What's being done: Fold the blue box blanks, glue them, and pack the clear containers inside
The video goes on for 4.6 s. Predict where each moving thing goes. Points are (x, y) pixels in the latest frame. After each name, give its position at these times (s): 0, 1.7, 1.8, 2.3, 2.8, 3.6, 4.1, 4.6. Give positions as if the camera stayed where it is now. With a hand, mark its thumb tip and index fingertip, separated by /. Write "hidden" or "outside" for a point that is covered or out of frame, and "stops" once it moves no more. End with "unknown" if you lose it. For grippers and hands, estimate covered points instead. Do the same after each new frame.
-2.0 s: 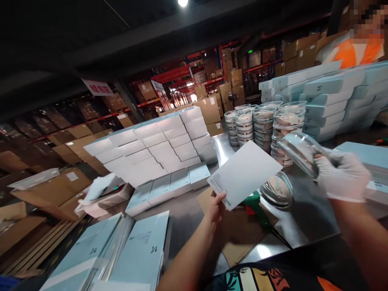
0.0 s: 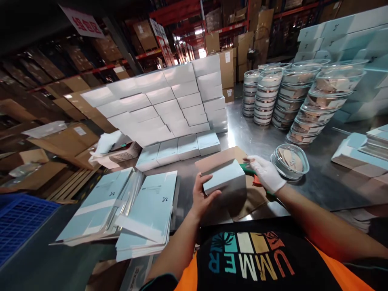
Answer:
light blue cardboard box: (226, 188) (229, 185) (229, 185) (227, 184) (230, 184) (230, 189) (239, 137) (230, 137)
green hot glue gun: (255, 173) hidden hidden (265, 165) (262, 175) stops
left hand: (219, 192)/(210, 179) (224, 182)/(216, 173) (224, 182)/(216, 173) (216, 177)/(211, 171) (220, 182)/(216, 173) (222, 191)/(225, 183) (155, 185)/(149, 183) (147, 194)/(133, 194)

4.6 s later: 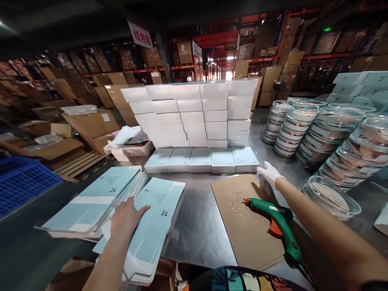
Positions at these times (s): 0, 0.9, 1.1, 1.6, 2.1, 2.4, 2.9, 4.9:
light blue cardboard box: (149, 218) (246, 215) (240, 209) (254, 264) (265, 239) (257, 230) (250, 233) (259, 243)
left hand: (147, 202)/(133, 197) (233, 216)/(221, 197) (223, 216)/(217, 214) (209, 246)/(224, 242) (222, 220)/(212, 200) (238, 237)/(208, 192) (230, 232)/(215, 209) (238, 226)/(225, 205)
right hand: (255, 162)/(256, 160) (268, 212)/(253, 183) (293, 206)/(301, 184) (284, 243)/(267, 237) (311, 224)/(290, 200) (282, 242)/(262, 190) (254, 204)/(249, 190) unknown

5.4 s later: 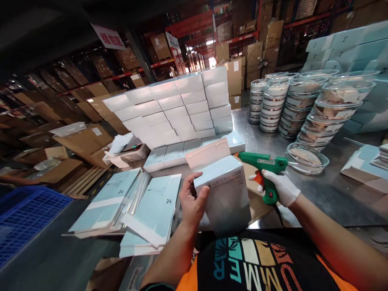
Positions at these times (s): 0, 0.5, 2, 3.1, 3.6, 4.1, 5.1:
green hot glue gun: (264, 167) (269, 182) stops
light blue cardboard box: (224, 192) (233, 191) (193, 131) (231, 179) (234, 182) (231, 173) (233, 196)
clear round container: (307, 158) (307, 158) (307, 161) hidden hidden (298, 158) (237, 187)
left hand: (207, 184)/(200, 175) (219, 185)/(213, 173) (191, 170)/(162, 149) (221, 197)/(206, 181) (219, 201)/(208, 180) (221, 194)/(206, 179) (224, 206)/(216, 192)
right hand: (259, 168)/(254, 173) (249, 164)/(242, 156) (305, 161)/(306, 163) unknown

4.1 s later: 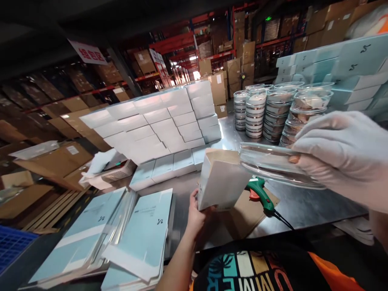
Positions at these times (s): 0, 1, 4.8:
light blue cardboard box: (223, 181) (227, 205) (232, 214)
clear round container: (280, 166) (231, 196) hidden
left hand: (215, 205)/(198, 190) (219, 217)/(210, 203) (223, 207)/(214, 191)
right hand: (290, 154)/(291, 159) (250, 213)/(250, 180) (246, 214)/(243, 186)

